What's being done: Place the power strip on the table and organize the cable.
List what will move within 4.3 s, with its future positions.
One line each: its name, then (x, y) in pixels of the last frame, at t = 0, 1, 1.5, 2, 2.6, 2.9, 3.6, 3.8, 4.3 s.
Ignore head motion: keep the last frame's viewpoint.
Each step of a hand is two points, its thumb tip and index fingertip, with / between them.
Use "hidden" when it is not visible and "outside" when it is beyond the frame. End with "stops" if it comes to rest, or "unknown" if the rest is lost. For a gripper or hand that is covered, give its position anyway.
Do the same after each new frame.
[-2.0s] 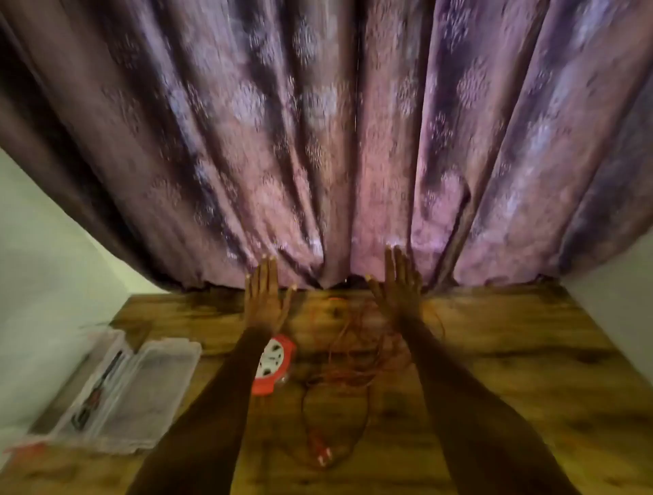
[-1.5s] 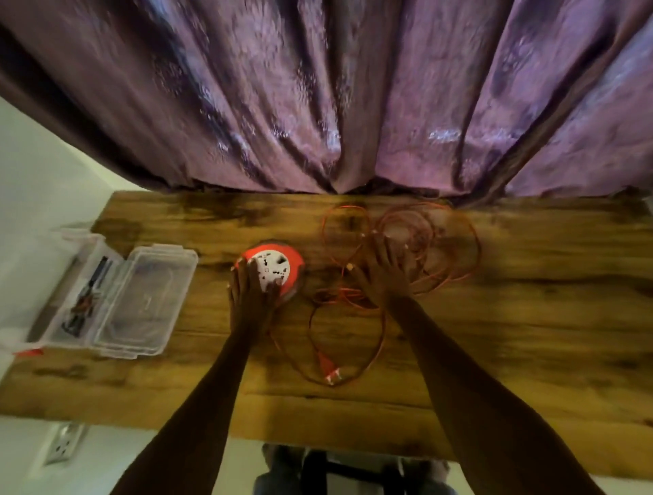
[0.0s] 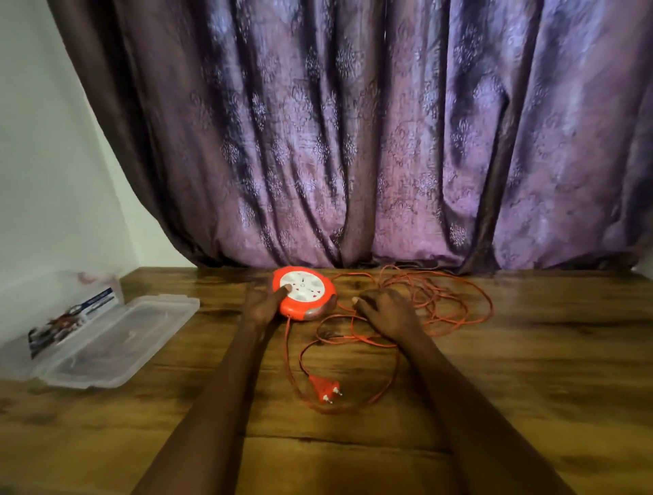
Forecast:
round orange and white power strip reel: (303, 292) (360, 281) (349, 270) (366, 273) (355, 284) (360, 291) (376, 238) (361, 243) (317, 237)
orange cable with plug: (403, 311) (403, 311) (403, 311) (403, 311) (403, 311) (403, 311) (403, 311) (403, 311) (386, 308)
left hand: (290, 288)/(284, 290) (335, 277)/(337, 275) (328, 270)/(327, 258) (349, 278)/(341, 259) (326, 267)/(332, 266) (333, 266)/(345, 270) (339, 264)/(348, 273) (340, 267)/(340, 265) (304, 261)/(303, 260)
right hand: (357, 301)/(360, 300) (376, 255)/(377, 245) (351, 288)/(339, 257) (361, 255)/(364, 276) (367, 267)/(366, 253) (377, 266)/(376, 275) (400, 253)/(402, 249) (390, 251)/(394, 242) (383, 302)/(413, 285)

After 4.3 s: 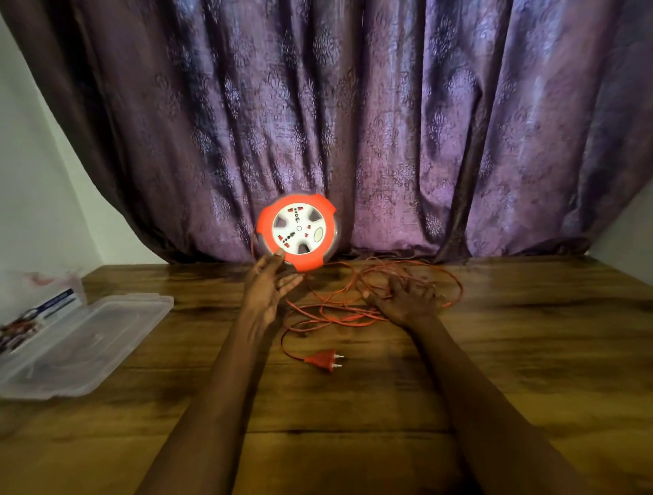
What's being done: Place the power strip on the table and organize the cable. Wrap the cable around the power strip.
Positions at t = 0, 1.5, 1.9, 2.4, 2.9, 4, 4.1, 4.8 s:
round orange and white power strip reel: (298, 230) (278, 227) (323, 262) (329, 259) (340, 259) (365, 272) (360, 275) (363, 253)
orange cable with plug: (367, 298) (208, 302) (208, 302) (208, 302) (208, 302) (248, 283) (238, 280) (217, 283)
left hand: (285, 254)/(284, 253) (260, 248)/(261, 249) (299, 267)/(303, 263) (306, 266)/(311, 263) (321, 268)/(316, 253) (259, 287)/(254, 287) (240, 284)/(229, 290) (192, 284)/(192, 280)
right hand: (364, 292)/(392, 275) (344, 250)/(343, 231) (341, 283)/(320, 265) (333, 279)/(323, 249) (339, 246)/(339, 268) (379, 256)/(380, 262) (373, 257)/(374, 264) (381, 246)/(375, 252)

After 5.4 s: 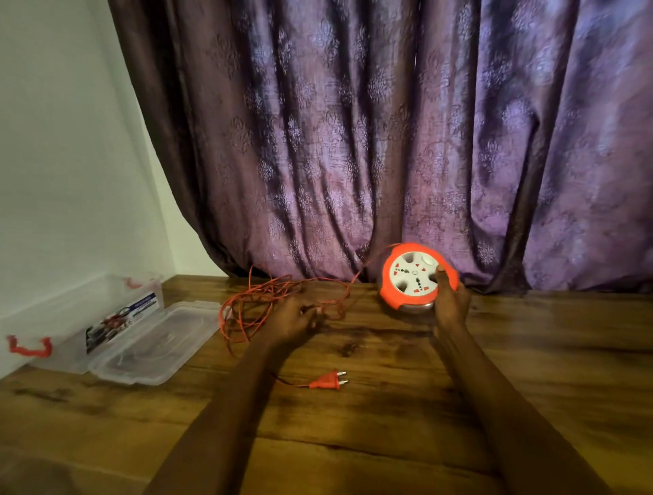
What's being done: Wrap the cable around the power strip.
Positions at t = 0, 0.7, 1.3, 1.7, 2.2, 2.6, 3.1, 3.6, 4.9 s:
round orange and white power strip reel: (416, 277) (402, 285) (399, 305) (401, 295) (400, 289) (390, 284) (366, 300) (374, 280) (374, 282)
orange cable with plug: (267, 304) (268, 307) (270, 290) (259, 303) stops
left hand: (317, 312)/(313, 328) (304, 290)/(311, 290) (280, 273)/(277, 277) (293, 306)/(285, 315) (349, 290)/(352, 308) (364, 288)/(366, 288) (344, 291)/(348, 287) (361, 289)/(356, 273) (357, 287)/(357, 278)
right hand: (438, 270)/(430, 276) (421, 275)/(417, 280) (410, 290)/(409, 289) (419, 280)/(416, 286) (418, 276)/(414, 283) (413, 272)/(407, 278) (383, 321)/(358, 310) (366, 280)/(388, 269) (366, 294)/(378, 266)

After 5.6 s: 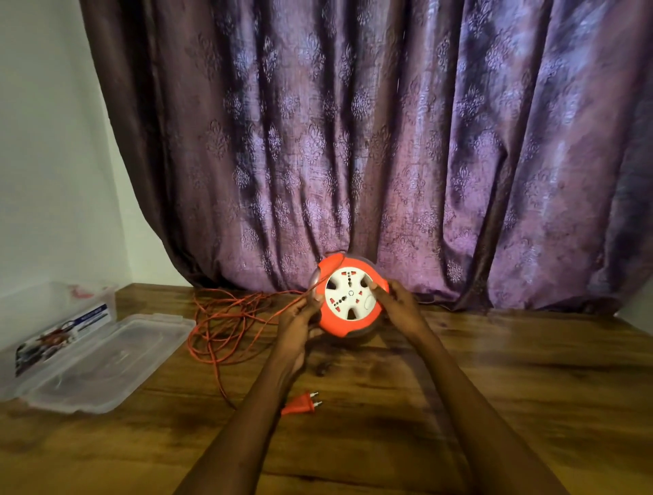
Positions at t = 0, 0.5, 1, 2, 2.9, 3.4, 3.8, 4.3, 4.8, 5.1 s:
round orange and white power strip reel: (349, 294) (339, 316) (348, 312) (336, 311) (344, 295) (343, 314) (353, 313) (355, 326) (358, 330) (361, 334)
orange cable with plug: (230, 325) (230, 325) (230, 325) (230, 325) (230, 325) (230, 325) (230, 325) (263, 332) (261, 329) (267, 323)
left hand: (323, 299)/(327, 296) (318, 303)/(322, 301) (326, 304)/(332, 307) (310, 301)/(313, 298) (323, 302)/(323, 294) (320, 302)/(326, 303) (325, 293)/(326, 315) (318, 294)/(312, 305) (332, 309)/(325, 303) (308, 295)/(307, 290)
right hand: (370, 287)/(373, 285) (359, 327)/(336, 315) (365, 329)/(340, 310) (355, 316)/(330, 313) (347, 278)/(363, 306) (361, 319)/(336, 321) (377, 325)/(347, 314) (373, 328)/(345, 326) (374, 331)/(348, 330) (381, 339)/(353, 338)

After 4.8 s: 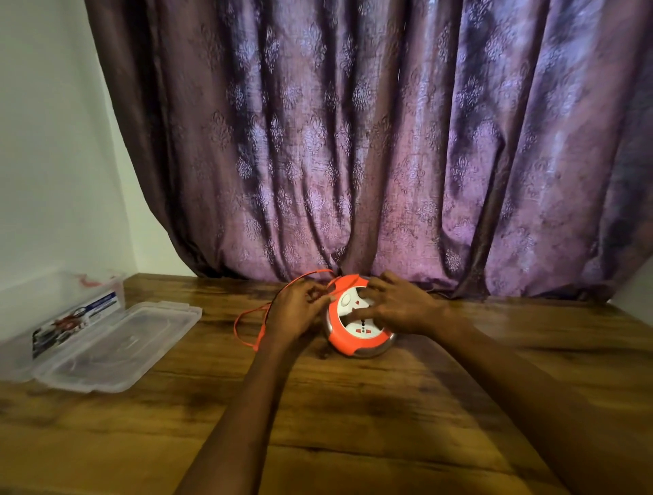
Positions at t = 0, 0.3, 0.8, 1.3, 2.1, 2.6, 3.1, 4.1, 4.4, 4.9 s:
round orange and white power strip reel: (359, 315) (362, 319) (367, 288) (374, 275) (380, 284) (413, 219) (380, 248) (369, 251) (381, 263) (374, 266)
orange cable with plug: (270, 306) (276, 303) (289, 294) (298, 298) (296, 291) (281, 278) (281, 301) (287, 324) stops
left hand: (334, 295)/(327, 290) (311, 281)/(309, 277) (259, 290)/(265, 296) (272, 282)/(276, 308) (271, 264)/(275, 268) (248, 237)/(248, 237) (242, 284)/(245, 282) (360, 277)/(357, 265) (351, 274)/(329, 251) (355, 284)/(327, 251)
right hand: (374, 316)/(349, 315) (381, 324)/(355, 322) (393, 314)/(367, 296) (395, 305)/(371, 282) (405, 311)/(379, 291) (412, 243)/(409, 210) (386, 267)/(375, 236) (384, 278)/(362, 252) (399, 289)/(373, 266) (368, 282)/(376, 252)

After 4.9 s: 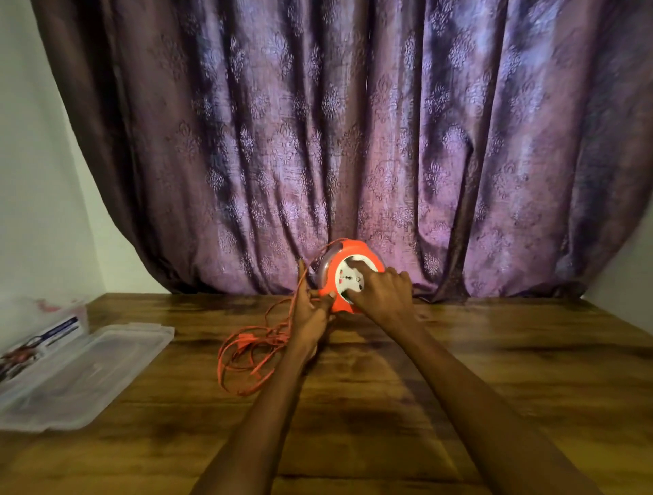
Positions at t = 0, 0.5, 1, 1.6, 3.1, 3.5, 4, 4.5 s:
round orange and white power strip reel: (351, 276) (340, 280) (335, 296) (340, 276) (350, 292) (348, 291) (371, 279) (366, 276)
orange cable with plug: (255, 349) (255, 349) (255, 349) (255, 349) (255, 349) (255, 349) (289, 303) (292, 311)
left hand: (332, 295)/(303, 263) (319, 296)/(312, 281) (309, 299)/(310, 287) (320, 291)/(313, 273) (332, 306)/(327, 294) (338, 309)/(330, 298) (320, 283)/(329, 280) (295, 262)/(304, 265)
right hand: (345, 292)/(353, 261) (349, 276)/(353, 290) (351, 304)/(328, 309) (331, 267)/(345, 283) (343, 305)/(349, 274) (339, 289)/(364, 278) (364, 294)/(369, 264) (372, 298)/(365, 268)

